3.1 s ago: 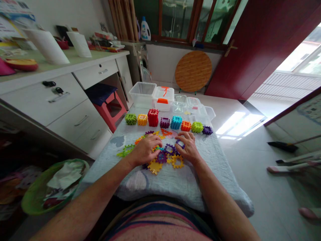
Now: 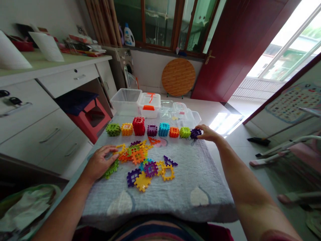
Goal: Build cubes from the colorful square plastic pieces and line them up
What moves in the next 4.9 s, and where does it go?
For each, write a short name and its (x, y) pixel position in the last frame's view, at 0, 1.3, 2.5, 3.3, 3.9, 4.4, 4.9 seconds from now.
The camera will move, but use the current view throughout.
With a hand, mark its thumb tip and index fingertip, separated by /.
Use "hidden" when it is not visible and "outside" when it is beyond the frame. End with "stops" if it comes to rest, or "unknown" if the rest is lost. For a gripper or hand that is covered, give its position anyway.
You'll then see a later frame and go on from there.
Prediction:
purple square piece: (151, 169) (152, 165) (163, 149) (163, 149) (164, 149) (158, 155) (154, 158)
purple lattice square piece: (135, 143) (135, 143) (135, 143) (137, 144) (152, 156) stops
left hand: (119, 154)/(117, 152) (117, 154)/(116, 152) (140, 156)/(140, 148) (135, 148)/(137, 144) (150, 157)/(152, 156) (123, 143)/(122, 141) (124, 145)/(123, 144)
right hand: (198, 137)/(194, 131) (153, 173)/(148, 164) (162, 154)/(164, 147) (163, 154)/(163, 145) (163, 154)/(164, 145) (153, 164)/(156, 157) (149, 166)/(155, 158)

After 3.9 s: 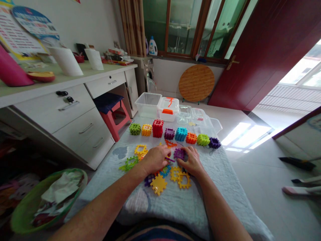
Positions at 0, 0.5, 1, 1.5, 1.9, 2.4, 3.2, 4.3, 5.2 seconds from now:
purple square piece: (180, 154) (174, 159) (171, 162) (170, 161) (174, 134) (170, 131) stops
purple lattice square piece: (169, 159) (168, 161) (168, 160) (168, 160) (172, 132) (170, 129) stops
orange lattice square piece: (156, 164) (156, 164) (156, 164) (156, 164) (156, 164) (156, 164) (155, 165) (171, 157) (177, 154)
left hand: (167, 160)/(169, 159) (143, 143)/(142, 141) (143, 145)/(142, 143) (141, 145)/(141, 144) (141, 145)/(142, 144) (141, 145)/(141, 144) (141, 145)/(142, 144) (141, 145)/(141, 144) (144, 153)/(145, 148)
right hand: (179, 159)/(180, 150) (169, 167)/(173, 160) (165, 169)/(171, 161) (166, 168)/(171, 162) (174, 138)/(175, 130) (171, 136)/(170, 128) (156, 173)/(155, 160) (170, 160)/(173, 153) (176, 157)/(177, 146)

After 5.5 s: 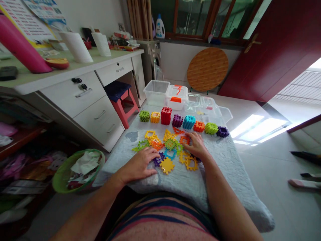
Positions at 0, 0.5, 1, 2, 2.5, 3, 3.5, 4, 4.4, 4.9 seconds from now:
orange lattice square piece: (185, 140) (185, 140) (185, 140) (187, 141) (208, 122) (200, 123) stops
dark purple lattice square piece: (159, 159) (160, 152) (154, 151) stops
green lattice square piece: (171, 144) (171, 144) (171, 144) (171, 144) (171, 144) (171, 144) (172, 141) (177, 139) (179, 140) (183, 139)
green square piece: (142, 145) (142, 145) (142, 145) (142, 145) (142, 145) (142, 145) (142, 145) (142, 145) (143, 147) (167, 140)
left hand: (156, 171)/(161, 158) (156, 157)/(159, 156) (151, 143)/(154, 141) (152, 134)/(151, 133) (151, 135)/(150, 135) (150, 136)/(150, 135) (148, 134)/(149, 134) (149, 141)/(148, 135) (145, 151)/(147, 143) (166, 139)/(167, 142)
right hand: (184, 143)/(184, 135) (184, 144)/(184, 135) (184, 144)/(184, 134) (187, 145)/(186, 137) (207, 126)/(206, 119) (202, 128)/(200, 122) (171, 152)/(171, 140) (179, 140)/(177, 143) (185, 136)/(183, 138) (180, 146)/(182, 138)

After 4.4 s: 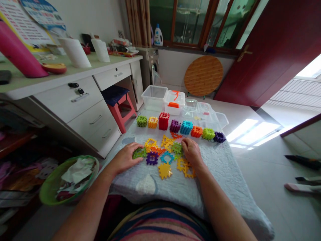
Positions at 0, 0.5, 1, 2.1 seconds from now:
green square piece: (140, 153) (164, 147) stops
left hand: (142, 158)/(144, 149) (164, 145)/(164, 149) (160, 140)/(167, 135) (164, 150)/(166, 142)
right hand: (182, 142)/(181, 143) (178, 152)/(180, 143) (174, 150)/(176, 139) (172, 151)/(169, 147)

